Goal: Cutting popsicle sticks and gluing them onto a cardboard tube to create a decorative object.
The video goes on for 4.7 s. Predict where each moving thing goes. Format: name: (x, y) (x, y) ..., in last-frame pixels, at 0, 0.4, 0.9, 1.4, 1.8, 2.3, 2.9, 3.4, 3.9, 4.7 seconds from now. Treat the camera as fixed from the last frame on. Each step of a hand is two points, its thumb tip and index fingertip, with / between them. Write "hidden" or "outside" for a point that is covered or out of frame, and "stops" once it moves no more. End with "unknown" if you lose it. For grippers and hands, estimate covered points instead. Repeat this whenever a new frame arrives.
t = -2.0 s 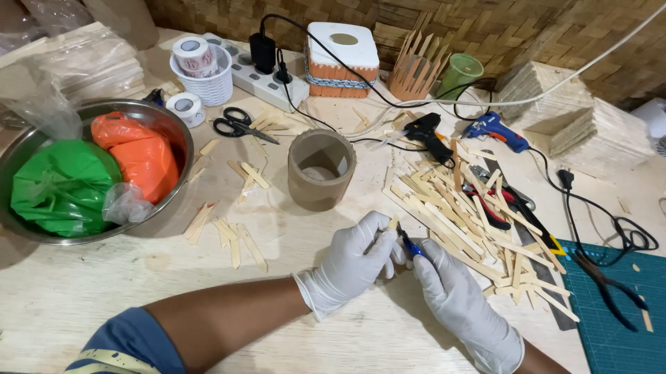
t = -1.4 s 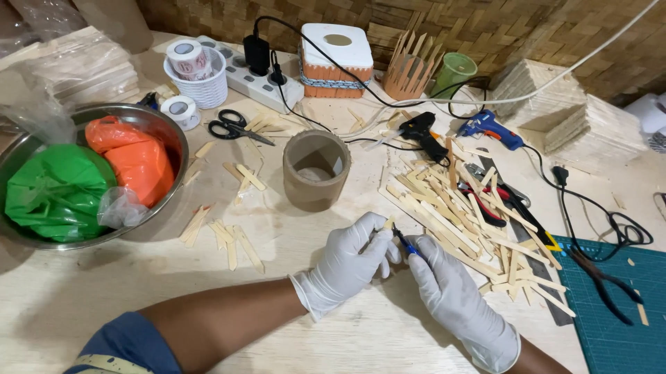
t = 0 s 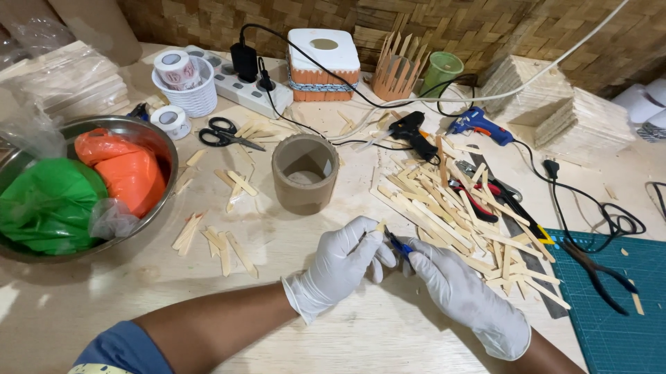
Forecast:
blue-handled cutters: (400, 246) (399, 245) (400, 245) (401, 248) (401, 247) (406, 253) (412, 255) (405, 252) (403, 248) (427, 242)
pointed popsicle stick: (380, 229) (380, 227) (379, 228) (380, 230) (381, 233) (383, 239) (387, 244) (380, 233) (377, 227) (396, 249)
left hand: (379, 233)/(383, 245) (379, 232)/(383, 243) (378, 231)/(383, 238) (380, 236)/(380, 249) (384, 241)/(385, 249) (385, 248)/(384, 252) (389, 251)/(384, 259) (381, 239)/(385, 246) (380, 234)/(381, 242) (392, 257)/(401, 256)
right hand: (415, 256)/(411, 278) (411, 258)/(403, 247) (408, 257)/(405, 256) (405, 257)/(406, 260) (410, 256)/(410, 237) (402, 264)/(403, 255) (398, 255)/(411, 264) (394, 256)/(404, 246) (397, 256)/(397, 235) (406, 248)/(403, 246)

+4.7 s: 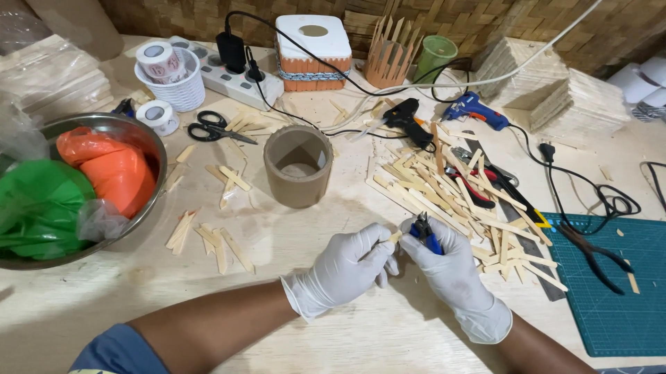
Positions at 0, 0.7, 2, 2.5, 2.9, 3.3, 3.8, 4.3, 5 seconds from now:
blue-handled cutters: (424, 232) (419, 214) (396, 234) (398, 236) (401, 238) (413, 216) (401, 226) (395, 232) (396, 235)
pointed popsicle stick: (392, 240) (372, 212) (375, 222) (377, 224) (379, 226) (380, 225) (371, 205) (372, 215) (373, 217)
left hand: (388, 248)/(397, 246) (371, 219)/(381, 223) (377, 231)/(380, 234) (378, 232)/(382, 239) (380, 235)/(381, 241) (378, 232)/(389, 238) (366, 209)/(377, 221) (377, 223)/(381, 223) (374, 226)/(378, 230)
right hand: (403, 238)/(400, 236) (406, 233)/(415, 210) (404, 247)/(401, 228) (403, 246)/(402, 247) (404, 247)/(406, 248) (422, 218)/(395, 232) (409, 232)/(397, 240) (404, 245)/(398, 227) (397, 250)/(406, 234)

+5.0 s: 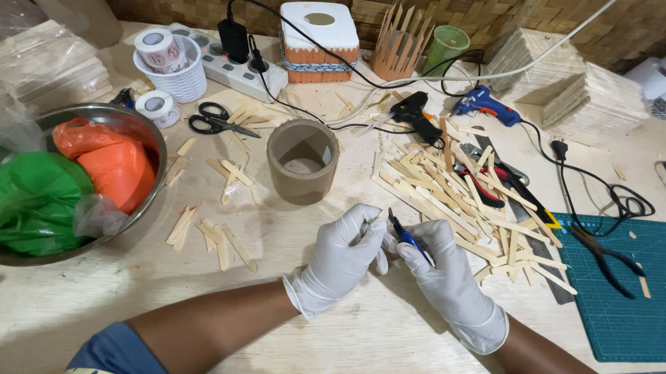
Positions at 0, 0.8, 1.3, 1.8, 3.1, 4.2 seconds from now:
pointed popsicle stick: (381, 217) (382, 220) (384, 222) (386, 226) (381, 210) (409, 318)
left hand: (382, 226)/(386, 230) (385, 228)/(388, 232) (386, 232)/(390, 233) (382, 239)/(389, 239) (383, 212)/(385, 206) (385, 314)/(422, 302)
right hand: (405, 251)/(414, 234) (407, 247)/(406, 246) (407, 247)/(410, 241) (407, 248)/(405, 234) (391, 247)/(403, 227) (457, 304)/(446, 287)

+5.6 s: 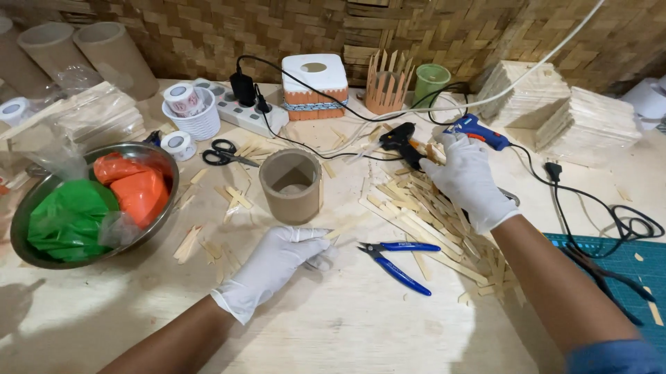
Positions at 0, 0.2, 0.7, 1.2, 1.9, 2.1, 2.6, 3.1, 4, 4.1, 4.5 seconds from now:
pointed popsicle stick: (335, 234) (335, 229) (351, 236) (337, 229) (320, 223) stops
black hot glue gun: (402, 141) (401, 139) (409, 138) (421, 156) (379, 209) stops
left hand: (332, 244)/(336, 235) (329, 238)/(331, 227) (328, 246)/(334, 242) (324, 242)/(326, 237) (310, 236)/(310, 228) (311, 236)/(310, 231) (311, 237)/(310, 231) (310, 239)/(312, 233) stops
right hand: (424, 165)/(438, 139) (406, 159)/(423, 146) (420, 154)/(440, 133) (425, 174)/(418, 158) (378, 230)/(389, 240) (369, 233)/(384, 241) (369, 235)/(391, 250) (374, 236)/(395, 253) (376, 235)/(400, 257) stops

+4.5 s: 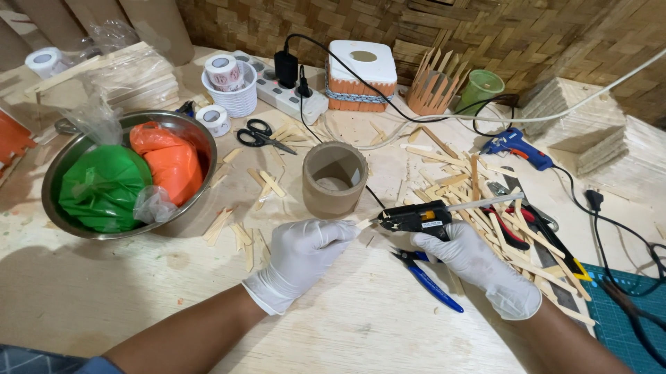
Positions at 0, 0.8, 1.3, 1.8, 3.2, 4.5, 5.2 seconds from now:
pointed popsicle stick: (360, 225) (361, 226) (364, 224) (374, 237) hidden (387, 246) (387, 247)
black hot glue gun: (418, 219) (414, 222) (431, 195) (431, 145) stops
cardboard tube with glued sticks: (335, 181) (335, 181) (335, 181) (335, 181) (338, 177) (381, 220) (382, 222)
left hand: (351, 234)/(350, 234) (353, 235)/(351, 235) (353, 237)/(354, 233) (359, 247)/(358, 239) (344, 208)/(344, 184) (390, 256)/(374, 230) (388, 255)/(377, 224)
right hand: (411, 238)/(433, 264) (403, 242)/(412, 237) (420, 209)/(432, 193) (435, 160)/(451, 140) (466, 223)/(470, 215) (413, 255)/(426, 239) (411, 254)/(428, 241)

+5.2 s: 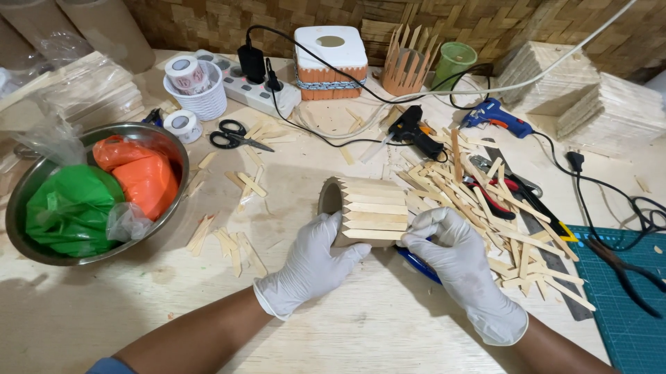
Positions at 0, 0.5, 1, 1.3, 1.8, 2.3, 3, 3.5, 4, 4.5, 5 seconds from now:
left hand: (374, 244)/(360, 214) (380, 238)/(366, 216) (383, 239)/(363, 230) (377, 239)/(361, 227) (378, 237)/(364, 228) (377, 238)/(366, 228) (364, 239)/(364, 222) (363, 240)/(364, 213) (371, 243)/(381, 210) (366, 239)/(372, 206) (375, 252)/(372, 215)
right hand: (399, 239)/(414, 224) (395, 242)/(412, 227) (400, 237)/(413, 228) (401, 233)/(410, 221) (394, 233)/(403, 223) (398, 229)/(406, 225) (400, 237)/(406, 237) (401, 236)/(407, 235) stops

